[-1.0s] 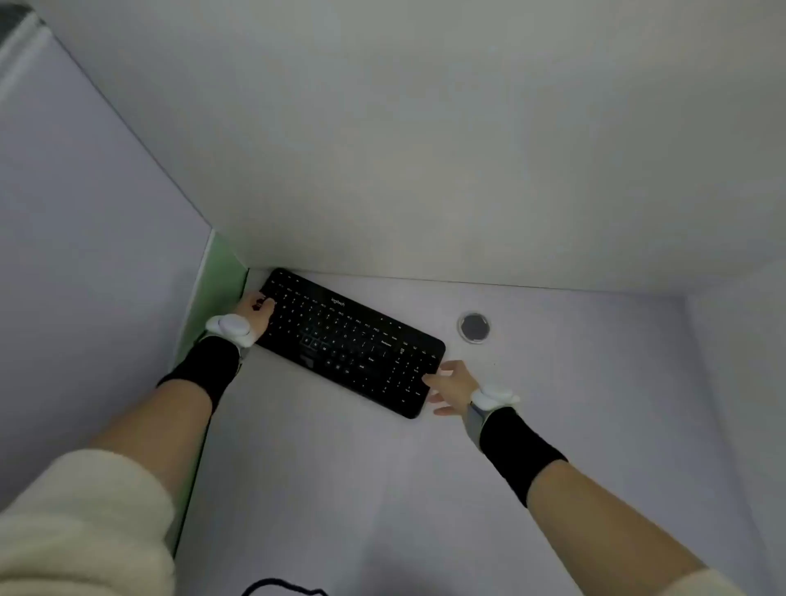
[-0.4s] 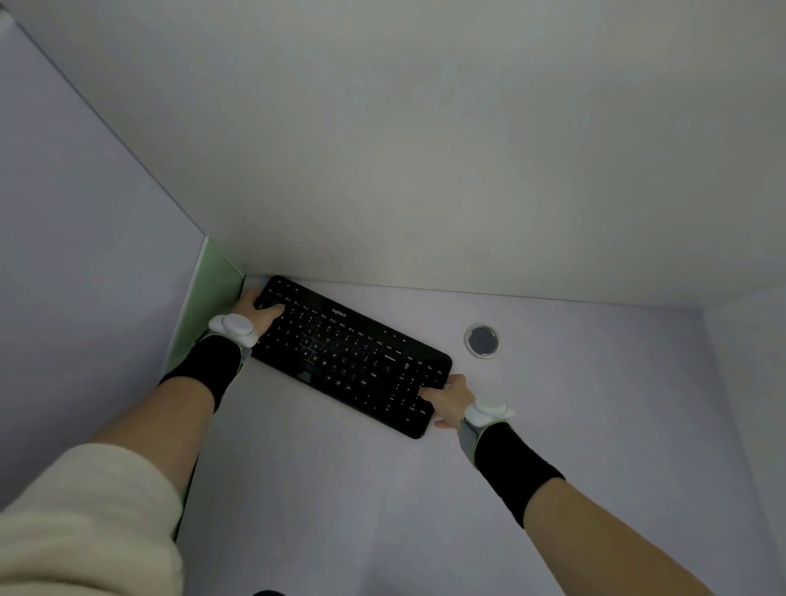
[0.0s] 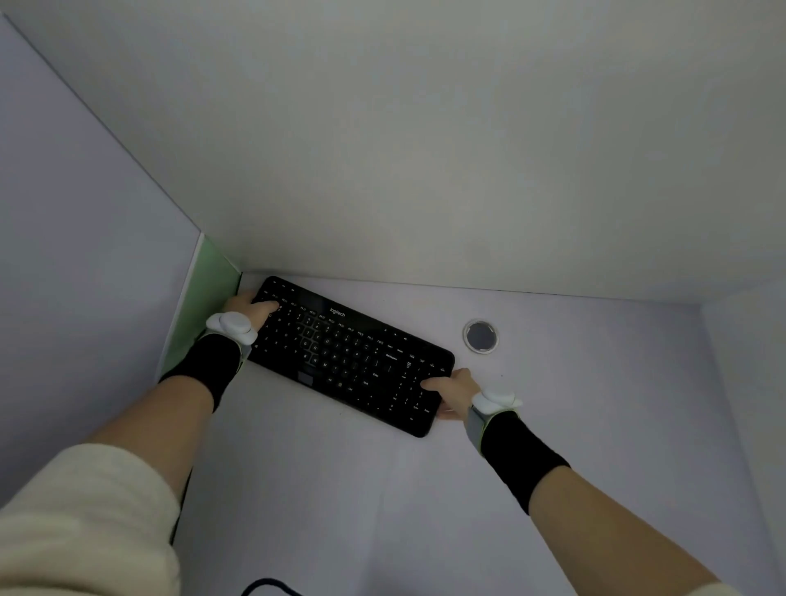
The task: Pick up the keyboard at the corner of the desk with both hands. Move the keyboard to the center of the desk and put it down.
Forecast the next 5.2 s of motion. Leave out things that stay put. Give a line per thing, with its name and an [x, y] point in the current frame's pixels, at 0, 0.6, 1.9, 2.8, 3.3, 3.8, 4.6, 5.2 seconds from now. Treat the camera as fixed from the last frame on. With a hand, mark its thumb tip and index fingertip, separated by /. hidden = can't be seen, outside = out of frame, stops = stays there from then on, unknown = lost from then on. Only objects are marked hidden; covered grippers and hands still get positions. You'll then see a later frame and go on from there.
black Logitech keyboard: [349, 355] [354, 357] [391, 426] [490, 556] [496, 567] outside outside outside
left hand: [276, 303]/[263, 299] [273, 309]/[264, 301] [278, 412]/[268, 385] [368, 557]/[357, 516] [379, 573]/[366, 528] outside/[348, 561] outside outside
right hand: [420, 385]/[445, 379] [438, 382]/[456, 375] [488, 430]/[509, 411] [594, 549]/[603, 524] [602, 546]/[606, 535] [594, 588]/[598, 563] [584, 585]/[589, 564] [595, 595]/[593, 573]

